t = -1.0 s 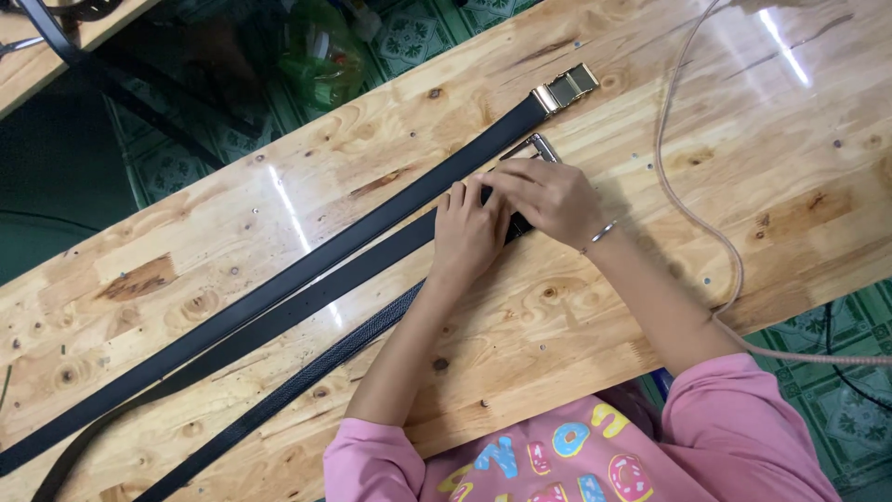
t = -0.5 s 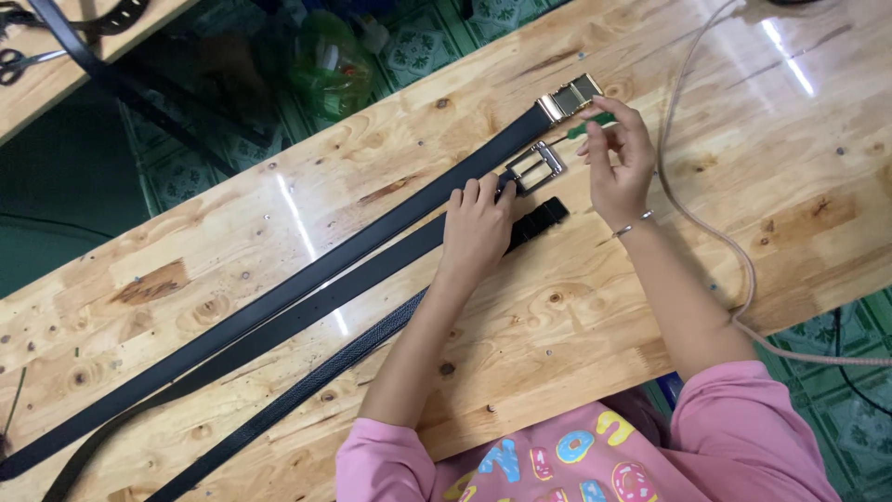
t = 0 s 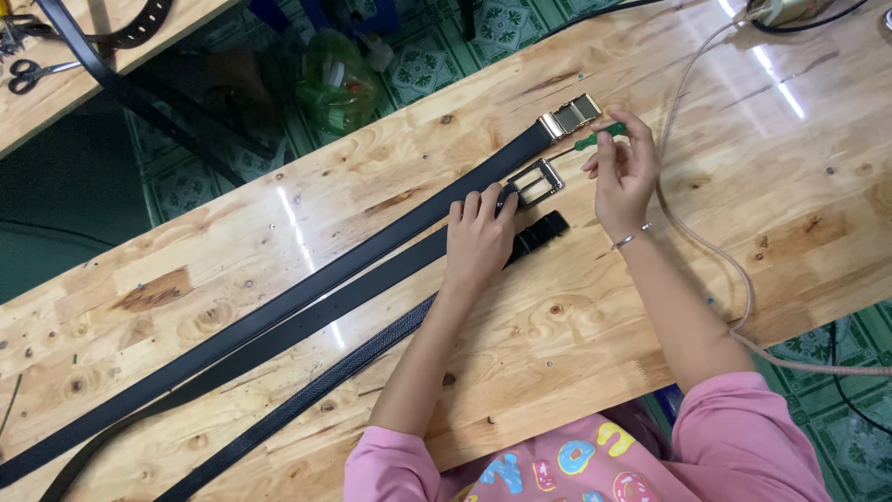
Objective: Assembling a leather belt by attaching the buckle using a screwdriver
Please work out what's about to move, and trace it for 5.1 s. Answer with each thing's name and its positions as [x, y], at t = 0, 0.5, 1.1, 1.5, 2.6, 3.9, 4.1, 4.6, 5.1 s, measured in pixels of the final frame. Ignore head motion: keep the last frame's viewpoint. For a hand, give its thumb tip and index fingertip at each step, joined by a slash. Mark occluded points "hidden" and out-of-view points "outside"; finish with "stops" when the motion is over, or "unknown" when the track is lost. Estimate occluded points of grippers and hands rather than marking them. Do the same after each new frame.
green-handled screwdriver: [587, 142] [585, 142] [581, 145] [586, 146] [589, 148] [582, 150] [581, 151] [578, 151] [573, 154]
left hand: [509, 208]/[512, 199] [502, 212]/[509, 198] [502, 212]/[510, 197] [502, 212]/[511, 193] [430, 228]/[438, 217] [435, 231]/[445, 224] stops
right hand: [607, 135]/[614, 114] [608, 134]/[615, 112] [605, 135]/[610, 115] [608, 132]/[613, 116] [610, 130]/[612, 117] [602, 134]/[604, 121] [599, 133]/[602, 121] [597, 135]/[599, 122] [586, 140]/[590, 122]

